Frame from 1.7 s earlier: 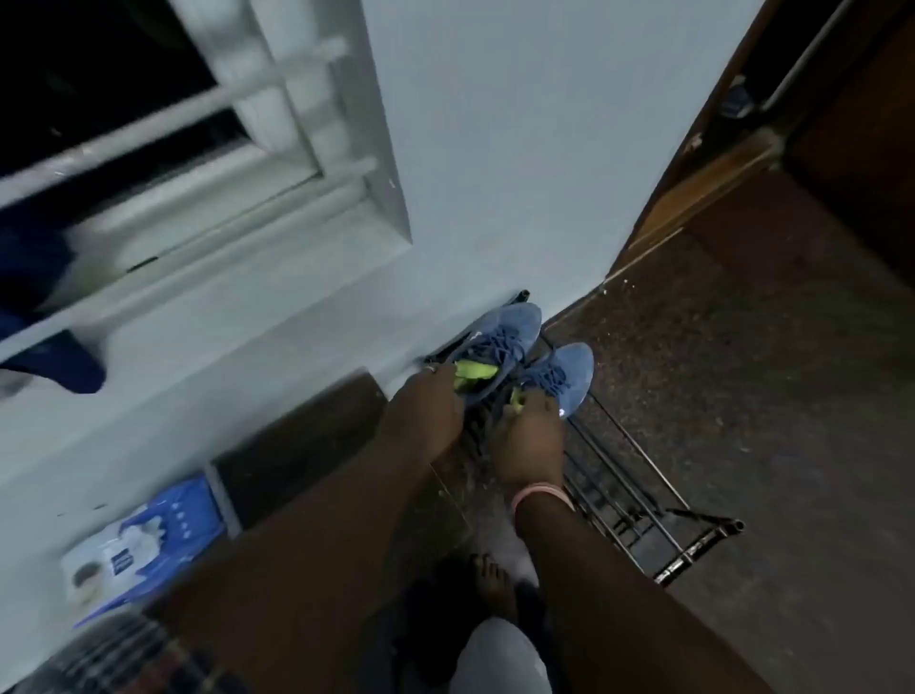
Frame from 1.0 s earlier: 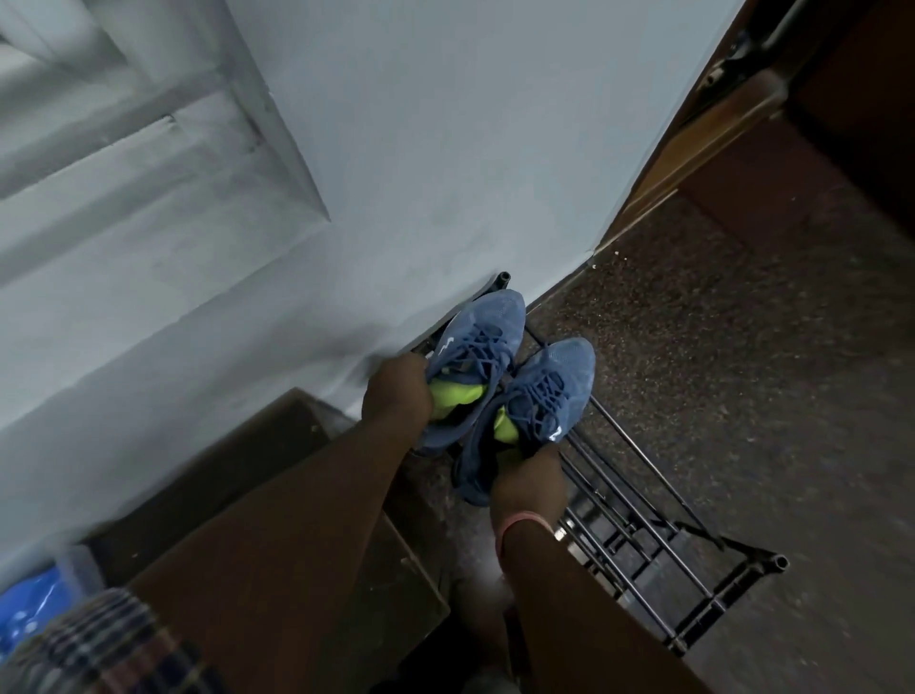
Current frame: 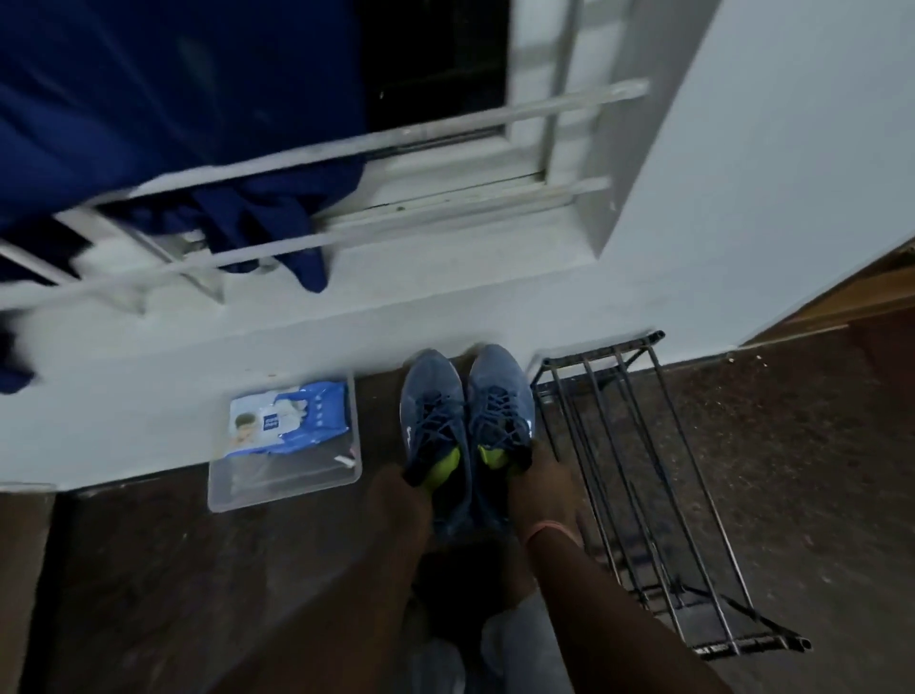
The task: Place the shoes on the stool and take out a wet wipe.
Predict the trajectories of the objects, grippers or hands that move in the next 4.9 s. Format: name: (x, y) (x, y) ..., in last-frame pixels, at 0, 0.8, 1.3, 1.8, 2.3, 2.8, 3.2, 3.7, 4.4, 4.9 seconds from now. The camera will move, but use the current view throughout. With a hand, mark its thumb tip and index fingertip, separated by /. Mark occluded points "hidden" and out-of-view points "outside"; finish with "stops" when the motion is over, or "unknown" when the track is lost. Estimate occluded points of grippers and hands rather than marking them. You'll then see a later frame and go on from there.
blue sneaker (left foot): (435, 429) (413, 461) (412, 470) (411, 465) (409, 477) (405, 478) (402, 467) stops
blue sneaker (right foot): (500, 422) (472, 440) (467, 449) (464, 445) (465, 461) (461, 455) (464, 446) stops
white wet wipe: hidden hidden hidden hidden hidden hidden hidden hidden (325, 438) (420, 516)
left hand: (424, 488)/(410, 487) (400, 487)/(397, 485) (411, 494)/(393, 472) (402, 485)/(382, 466) (401, 501)/(387, 482) (388, 500)/(384, 494) (287, 451)/(292, 449) (285, 431)/(279, 415) (310, 433)/(321, 433) (397, 504)/(409, 497)
right hand: (519, 472)/(520, 449) (495, 471)/(494, 441) (480, 477)/(483, 457) (476, 474)/(484, 453) (465, 481)/(477, 464) (464, 468)/(471, 456) (312, 444)/(308, 440) (312, 413)/(311, 410) (342, 438)/(338, 439) (437, 521)/(436, 503)

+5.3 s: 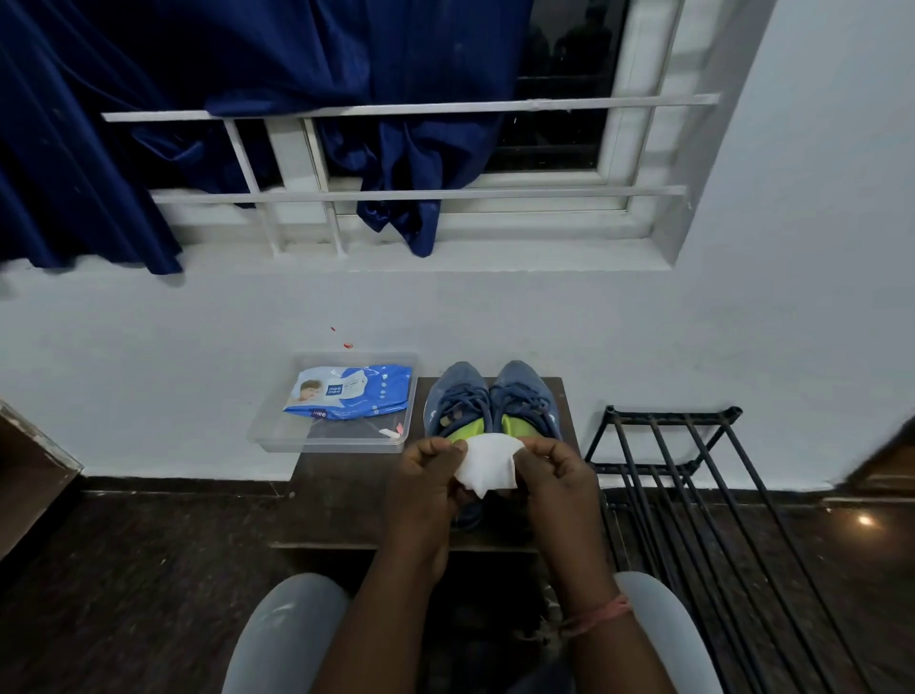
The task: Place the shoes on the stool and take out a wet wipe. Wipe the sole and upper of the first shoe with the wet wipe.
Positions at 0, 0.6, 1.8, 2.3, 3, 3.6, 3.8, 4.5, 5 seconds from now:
blue sneaker (right foot): (525, 411) (525, 411) (525, 411) (525, 411) (525, 411) (525, 411) (525, 411) (537, 425) (460, 431)
white wet wipe: (489, 462) (521, 485) (491, 485) (501, 483) (617, 479) (587, 506) (568, 505) (624, 500) (592, 484)
left hand: (461, 450)/(455, 450) (494, 474)/(496, 458) (481, 476)/(488, 475) (482, 463)/(488, 459) (532, 453)/(535, 447) (524, 458)/(516, 453) (474, 476)/(477, 447) (581, 460)/(553, 456) (490, 529)/(472, 468)
right hand: (520, 457)/(513, 448) (536, 445)/(522, 439) (495, 472)/(496, 464) (533, 466)/(513, 443) (623, 481)/(622, 469) (591, 498)/(580, 484) (578, 503)/(561, 481) (635, 506)/(624, 486) (601, 477)/(596, 455)

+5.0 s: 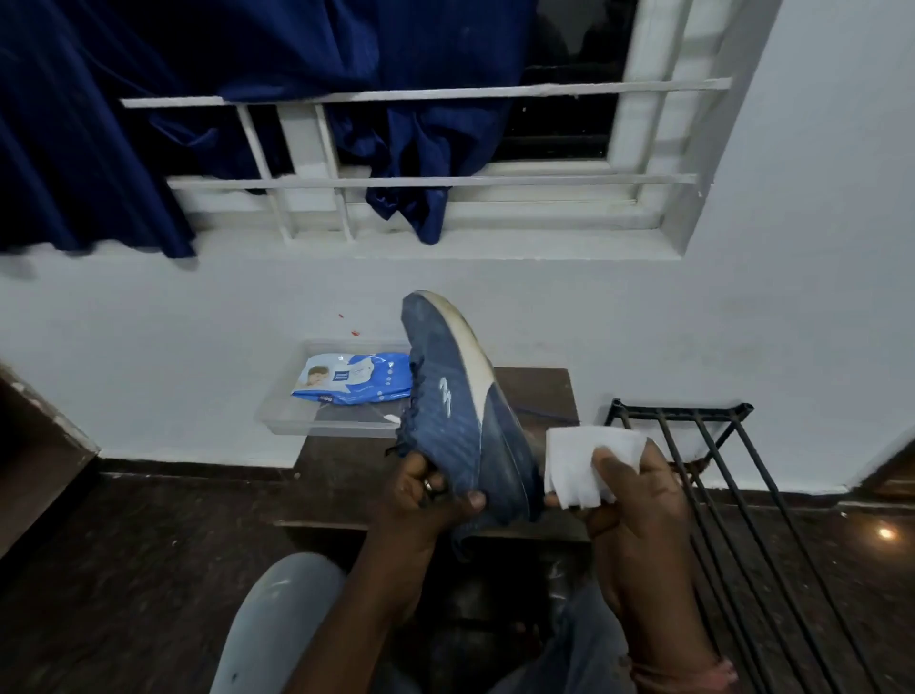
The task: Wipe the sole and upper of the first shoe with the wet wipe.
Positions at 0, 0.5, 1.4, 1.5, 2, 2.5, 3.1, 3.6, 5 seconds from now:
blue sneaker (right foot): (460, 412) (443, 447) (424, 448) (432, 444) (440, 456) (443, 430) (440, 418) (437, 409) (429, 425)
white wet wipe: (589, 462) (531, 437) (465, 427) (448, 443) (445, 470) (471, 421) (469, 415) (486, 417) (478, 435)
left hand: (485, 506)/(471, 447) (431, 444)/(434, 437) (374, 401)/(407, 426) (404, 408)/(408, 435) (401, 414)/(412, 446) (406, 408)/(418, 427) (411, 399)/(419, 421) (415, 398)/(416, 417) (398, 388)/(404, 412)
right hand: (598, 455)/(594, 434) (542, 437)/(523, 423) (481, 433)/(460, 414) (471, 453)/(451, 439) (483, 476)/(450, 472) (483, 422)/(479, 433) (476, 412)/(466, 416) (485, 420)/(474, 429) (483, 441)/(474, 443)

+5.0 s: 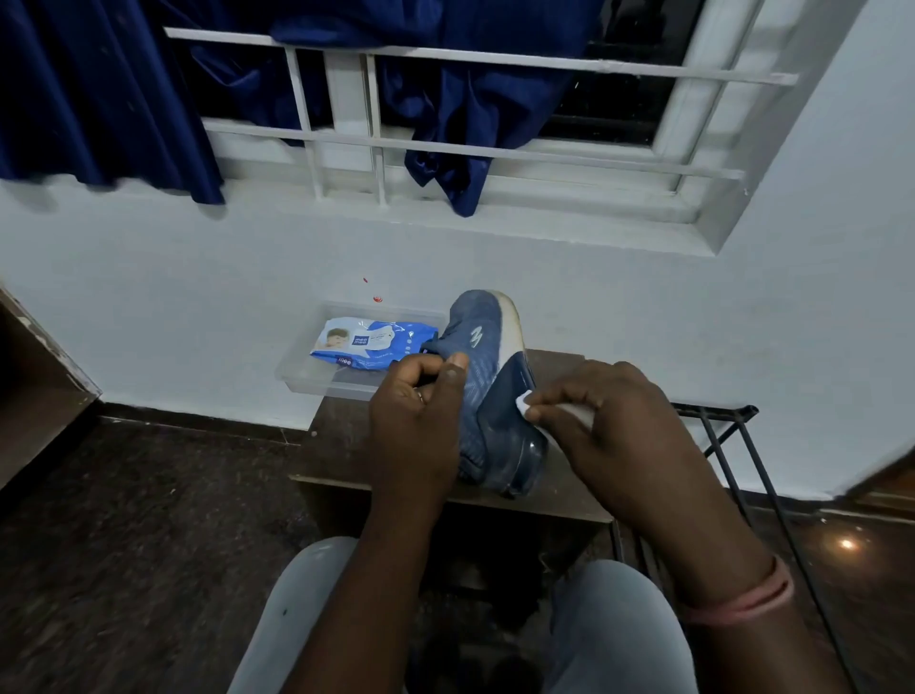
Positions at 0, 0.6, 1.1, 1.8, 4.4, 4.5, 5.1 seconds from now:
blue sneaker (right foot): (489, 389) (498, 307) (479, 316) (483, 353) hidden hidden (465, 344)
white wet wipe: (529, 405) (557, 330) (544, 325) (544, 326) hidden hidden (544, 383)
left hand: (450, 352)/(453, 376) (515, 328)/(476, 295) (507, 334)/(455, 308) (483, 339)/(445, 333) unknown
right hand: (533, 411)/(525, 412) (573, 351)/(558, 329) (557, 340)/(539, 341) (560, 337)/(551, 318) unknown

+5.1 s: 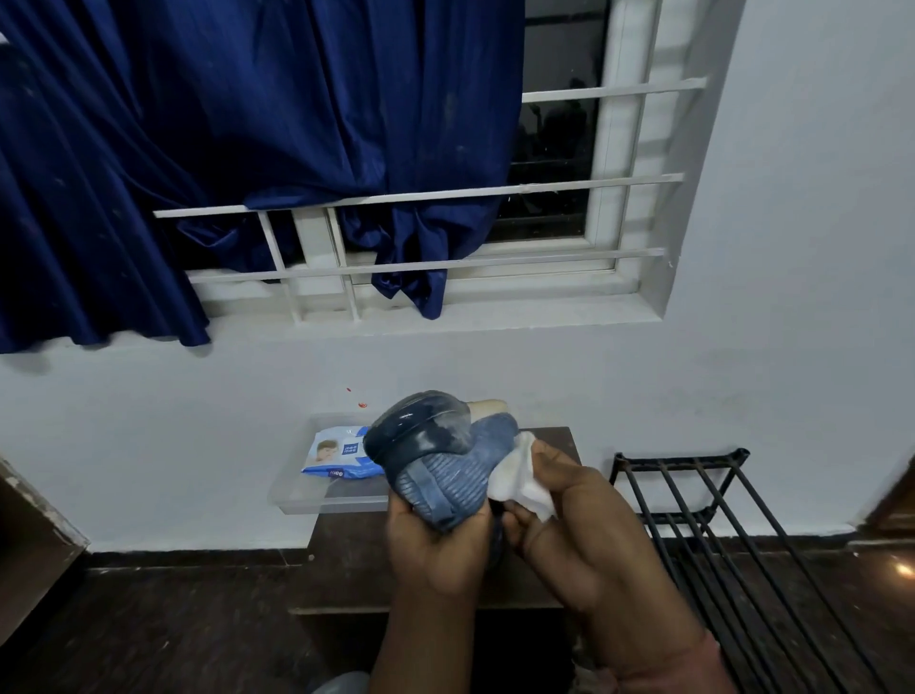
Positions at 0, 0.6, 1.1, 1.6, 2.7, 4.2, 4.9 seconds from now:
blue sneaker (right foot): (440, 454) (499, 461) (485, 469) (502, 479) (497, 475) (505, 478) (492, 466)
white wet wipe: (519, 479) (542, 470) (552, 495) (483, 443) (484, 431) (512, 417) (574, 454)
left hand: (417, 442)/(466, 420) (402, 439)/(483, 454) (419, 447)/(462, 462) (437, 465)/(469, 460) (432, 474)/(467, 460) (439, 473)/(468, 462) (440, 457)/(471, 452)
right hand: (525, 451)/(503, 445) (545, 457)/(545, 461) (543, 477)/(543, 495) (501, 450)/(490, 449) (491, 431)/(485, 435) (528, 409)/(518, 413) (550, 439)/(544, 441)

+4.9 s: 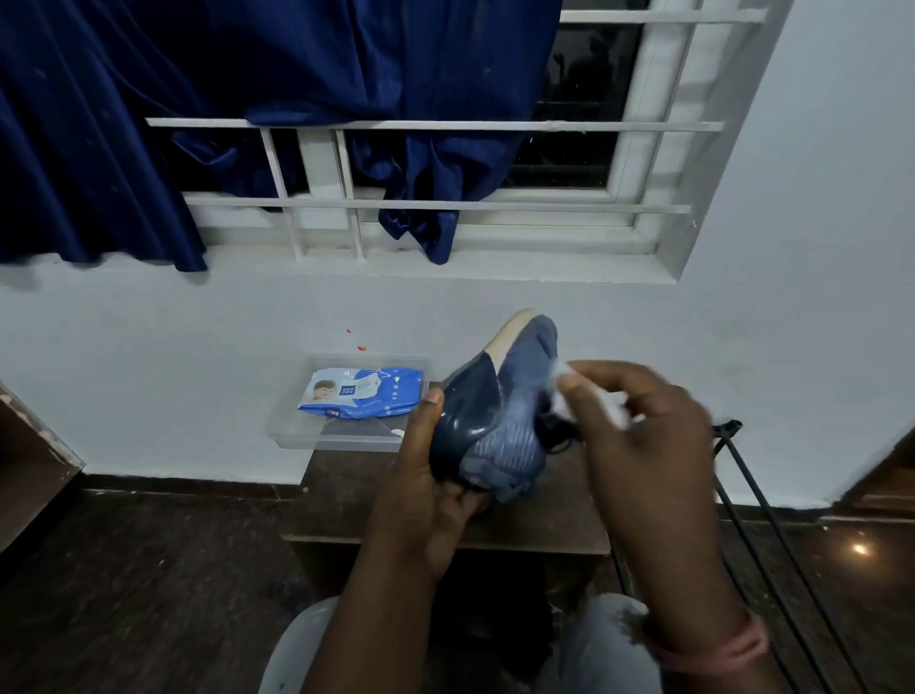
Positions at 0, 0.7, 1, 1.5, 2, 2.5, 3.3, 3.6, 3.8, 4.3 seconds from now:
blue sneaker (right foot): (496, 408) (526, 374) (529, 374) (520, 386) (571, 412) (562, 429) (545, 414) (545, 415) stops
white wet wipe: (586, 396) (564, 386) (563, 382) (557, 416) (591, 434) (576, 444) (557, 427) (555, 420) (560, 416) (572, 405)
left hand: (444, 394)/(475, 393) (520, 390)/(529, 385) (523, 393)/(532, 388) (514, 399)/(519, 395) (550, 431)/(565, 432) (545, 450)/(555, 452) (523, 427)/(543, 425) (527, 428)/(545, 424) (529, 425)/(545, 425) (541, 438)/(552, 437)
right hand: (562, 380)/(556, 382) (570, 406)/(564, 385) (572, 403)/(560, 382) (561, 431)/(552, 419) (597, 447)/(591, 447) (584, 455)/(578, 451) (559, 436)/(555, 427) (559, 430)/(557, 426) (565, 439)/(562, 434) (578, 413)/(575, 411)

